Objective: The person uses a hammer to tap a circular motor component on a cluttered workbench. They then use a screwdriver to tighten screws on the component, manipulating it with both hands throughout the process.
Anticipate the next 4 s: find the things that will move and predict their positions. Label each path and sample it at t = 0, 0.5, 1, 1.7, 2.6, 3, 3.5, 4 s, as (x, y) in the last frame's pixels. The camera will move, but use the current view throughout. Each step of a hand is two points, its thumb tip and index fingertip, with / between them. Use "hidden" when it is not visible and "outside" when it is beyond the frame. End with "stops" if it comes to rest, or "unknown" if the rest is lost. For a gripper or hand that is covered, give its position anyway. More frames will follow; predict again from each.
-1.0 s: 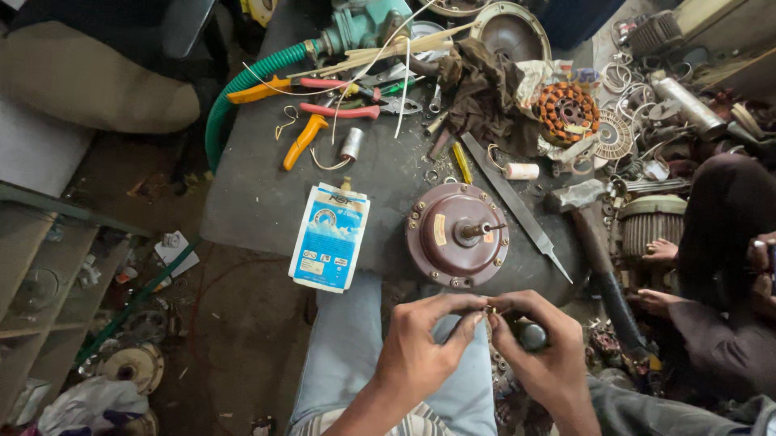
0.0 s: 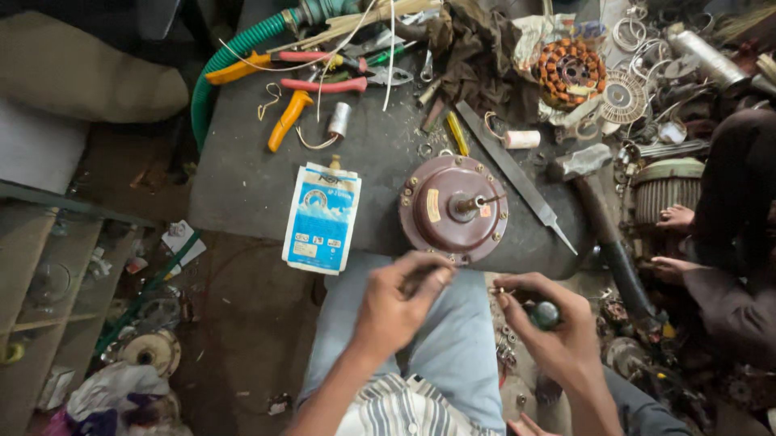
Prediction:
green-handled screwdriver: (544, 315) (536, 318) (530, 312) (531, 250) (379, 280) (320, 292) (344, 369) outside
small metal screw: (500, 291) (495, 294) (493, 286) (508, 212) hidden hidden (440, 305) hidden
left hand: (444, 274)/(449, 265) (369, 280)/(370, 274) (353, 277)/(354, 277) (375, 306)/(371, 308) (339, 253)/(346, 246) (310, 295)/(333, 289) (322, 391)/(360, 361) outside
right hand: (503, 297)/(501, 280) (500, 304)/(501, 287) (499, 297)/(500, 279) (506, 221)/(518, 205) (390, 264)/(392, 250) (291, 297)/(292, 287) (438, 308)/(443, 293) (430, 332)/(425, 313)

